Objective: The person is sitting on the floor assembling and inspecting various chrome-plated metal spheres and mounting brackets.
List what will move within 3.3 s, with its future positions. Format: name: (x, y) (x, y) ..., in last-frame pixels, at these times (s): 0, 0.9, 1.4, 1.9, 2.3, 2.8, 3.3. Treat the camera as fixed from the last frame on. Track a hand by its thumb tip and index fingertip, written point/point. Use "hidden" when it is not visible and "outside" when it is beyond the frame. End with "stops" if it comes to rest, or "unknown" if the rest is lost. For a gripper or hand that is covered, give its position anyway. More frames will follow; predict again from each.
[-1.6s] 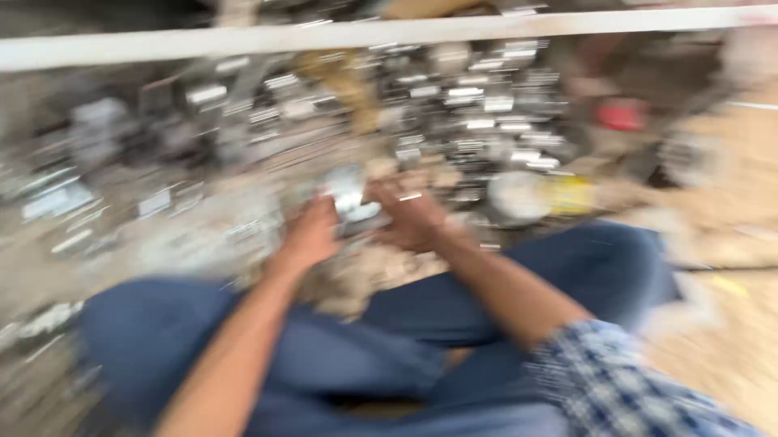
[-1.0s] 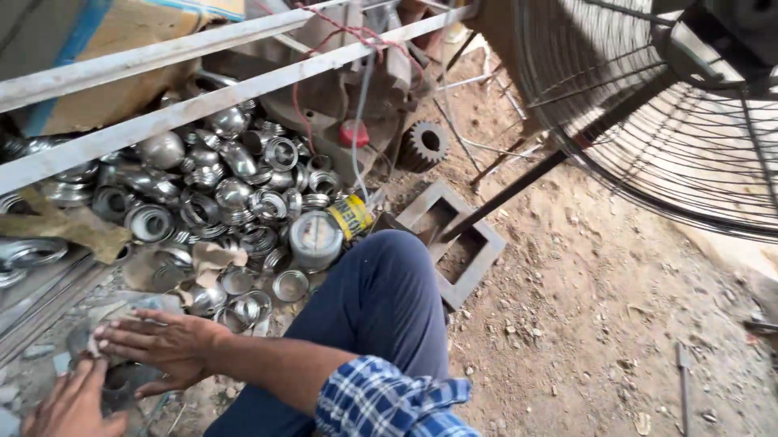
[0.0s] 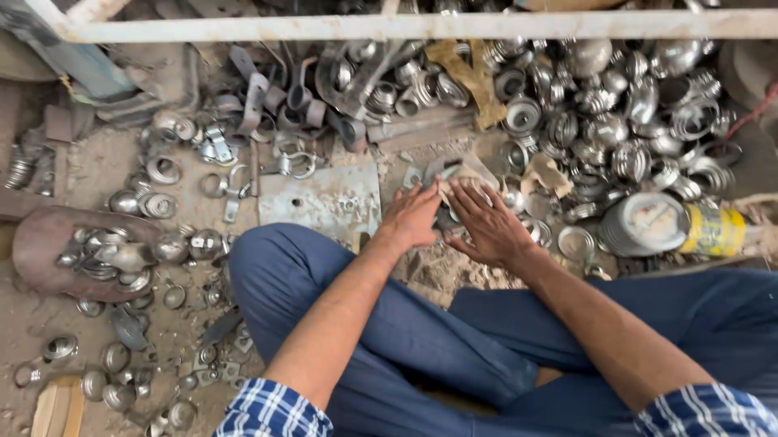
beige polishing rag: (464, 180) (460, 173) (456, 170) (450, 173) (454, 171) (456, 168) (446, 174)
chrome letter S: (447, 212) (443, 205) (440, 204) (435, 201) (438, 198) (434, 193) (431, 198)
left hand: (437, 234)/(437, 189) (423, 207)/(422, 175) (419, 212)/(421, 168) (416, 210)/(417, 161) (423, 209)/(417, 158) (412, 212)/(409, 162) (412, 214)/(411, 162)
right hand: (445, 229)/(455, 181) (445, 222)/(452, 180) (445, 211)/(450, 171) (444, 205)/(444, 173) (450, 199)/(452, 161) (438, 209)/(452, 165) (441, 215)/(441, 175)

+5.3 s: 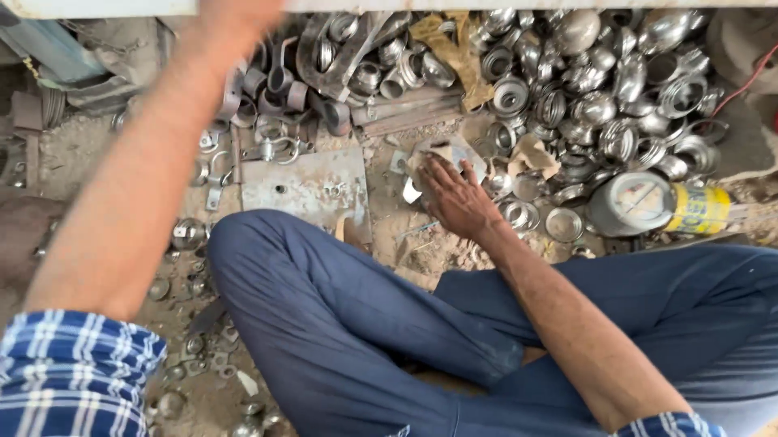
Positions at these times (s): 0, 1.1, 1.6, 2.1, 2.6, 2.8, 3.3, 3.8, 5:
beige polishing rag: (435, 158) (437, 159) (433, 159) (452, 161) (431, 178) (435, 199) (438, 169) (452, 173) (427, 173)
chrome letter S: (428, 185) (430, 182) (428, 185) (424, 197) (402, 196) (401, 204) (409, 196) (411, 196) (415, 197)
right hand: (422, 202)/(419, 166) (434, 199)/(421, 161) (435, 204)/(421, 164) (436, 193)/(431, 164) (433, 215)/(433, 176) (443, 224)/(434, 190) (433, 215)/(431, 177) (434, 204)/(440, 168) (424, 205)/(425, 168)

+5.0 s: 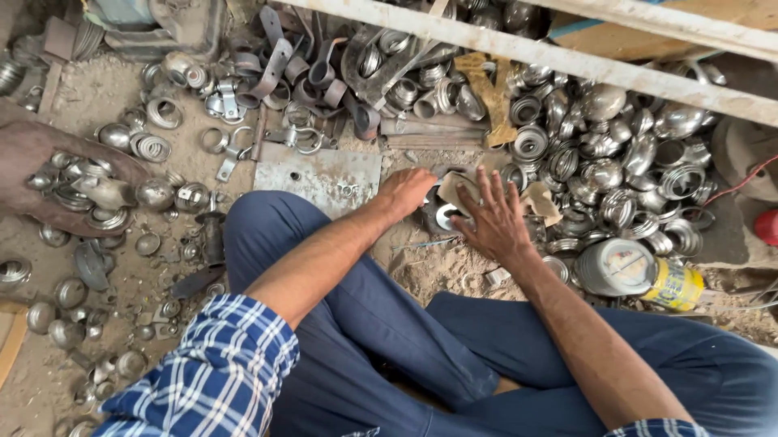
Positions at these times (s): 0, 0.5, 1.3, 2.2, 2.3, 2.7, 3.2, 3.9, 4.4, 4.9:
beige polishing rag: (459, 189) (465, 190) (464, 187) (515, 188) (514, 188) (534, 182) (500, 182) (489, 180) (491, 174) (501, 162)
chrome letter S: (447, 209) (457, 204) (467, 198) (490, 201) stops
gold letter A: (489, 92) (489, 92) (489, 92) (489, 92) (497, 93) (505, 128) (465, 182) (464, 175) (467, 179) (460, 182)
left hand: (420, 188)/(424, 187) (421, 179)/(417, 188) (428, 197)/(425, 183) (517, 134)/(491, 129) (513, 131)/(498, 132) (483, 167)/(486, 171) (439, 224)/(421, 188) (421, 210)/(417, 172) (416, 206)/(423, 161) (416, 208)/(421, 162)
right hand: (450, 218)/(458, 184) (452, 217)/(463, 185) (456, 212)/(468, 181) (497, 217)/(499, 194) (499, 217)/(496, 194) (555, 184)/(546, 188) (494, 198)/(497, 185) (457, 221)/(462, 180) (455, 210)/(460, 171) (462, 195)/(475, 156)

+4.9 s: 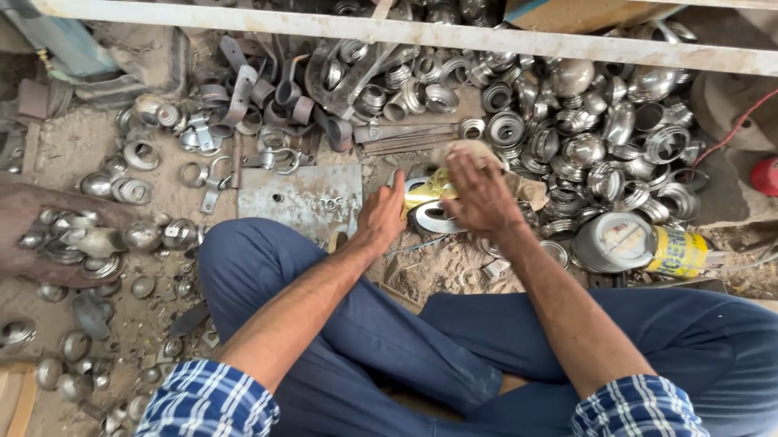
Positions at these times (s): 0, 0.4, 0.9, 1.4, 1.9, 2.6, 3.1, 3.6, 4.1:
beige polishing rag: (474, 160) (456, 170) (471, 183) (495, 191) (518, 194) (506, 200) (497, 205) (510, 198) (536, 158)
gold letter A: (442, 185) (447, 191) (467, 188) (456, 184) (463, 179) (459, 175) (448, 182) (442, 173) (454, 176)
left hand: (399, 218)/(397, 172) (401, 215)/(398, 171) (402, 216)/(400, 173) (405, 219)/(398, 173) (408, 212)/(406, 172) (411, 216)/(401, 175) (421, 235)/(402, 178) (420, 227)/(406, 183) (419, 230)/(420, 188)
right hand: (440, 199)/(447, 158) (422, 223)/(428, 180) (437, 242)/(427, 200) (480, 240)/(479, 199) (522, 214)/(545, 185) (518, 217)/(513, 197) (491, 216)/(497, 197) (482, 219)/(485, 192) (550, 155)/(551, 157)

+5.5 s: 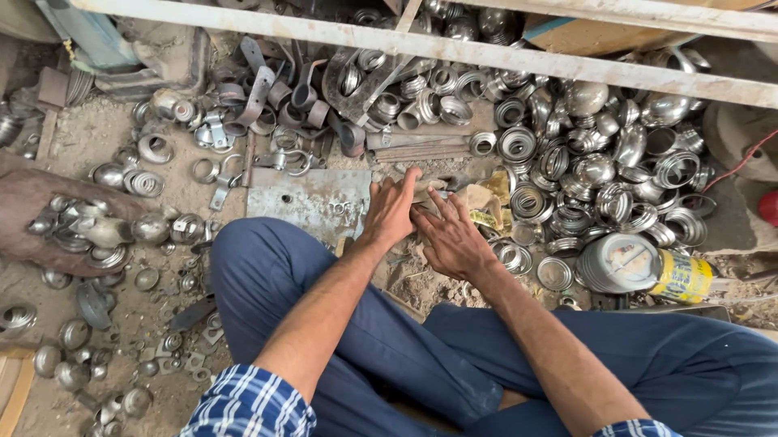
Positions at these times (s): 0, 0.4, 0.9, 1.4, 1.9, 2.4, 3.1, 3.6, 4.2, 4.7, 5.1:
beige polishing rag: (464, 199) (461, 198) (464, 204) (488, 201) (508, 193) (511, 192) (539, 244) (524, 260) (521, 264) (521, 272) (496, 276)
gold letter A: (481, 209) (485, 210) (488, 208) (472, 191) (462, 207) (462, 209) (483, 196) (459, 107) (468, 111) stops
chrome letter D: (365, 80) (365, 80) (365, 80) (365, 80) (365, 80) (365, 80) (365, 80) (365, 80) (365, 80) (388, 72) (402, 102)
left hand: (406, 217)/(415, 171) (412, 219)/(419, 175) (420, 223)/(419, 178) (420, 219)/(421, 176) (419, 227)/(422, 187) (420, 227)/(426, 197) (435, 217)/(435, 172) (483, 158)/(415, 113) (359, 109)/(369, 124) (346, 95)/(358, 96) (369, 143)/(368, 138)
right hand: (427, 242)/(417, 206) (428, 242)/(423, 208) (436, 254)/(436, 214) (445, 243)/(456, 200) (487, 223)/(508, 184) (486, 224)/(506, 193) (521, 254)/(564, 234) (487, 279)/(521, 253) (484, 282)/(510, 256) (485, 276)/(507, 249) (494, 283)/(495, 271)

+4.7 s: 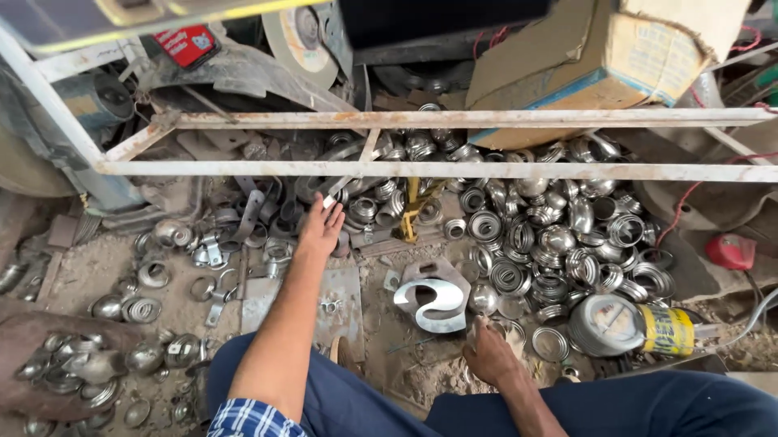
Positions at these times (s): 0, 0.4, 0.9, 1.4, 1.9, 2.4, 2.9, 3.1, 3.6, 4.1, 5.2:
beige polishing rag: (496, 333) (476, 340) (491, 310) (404, 288) (393, 291) (396, 285) (400, 266) (422, 252) (413, 266) (395, 284) (414, 295)
chrome letter D: (343, 177) (353, 199) (437, 267) (440, 272) (437, 269) (437, 267) (442, 273) (447, 277) (446, 272) (444, 273) (436, 270)
left hand: (316, 196)/(327, 196) (339, 233)/(338, 230) (392, 301)/(387, 292) (395, 303)/(395, 294) (388, 307)/(393, 292) (389, 306)/(393, 291) (393, 307)/(394, 293) (396, 310)/(395, 294) (394, 306)/(396, 294) (390, 307)/(394, 292) (384, 294)/(385, 291)
right hand: (464, 341)/(480, 313) (474, 348)/(474, 336) (507, 282)/(494, 285) (412, 307)/(408, 289) (422, 312)/(400, 290) (422, 313)/(398, 284) (432, 279)/(399, 258) (444, 270)/(419, 244) (443, 284)/(412, 259) (420, 311)/(392, 283) (423, 328)/(430, 287)

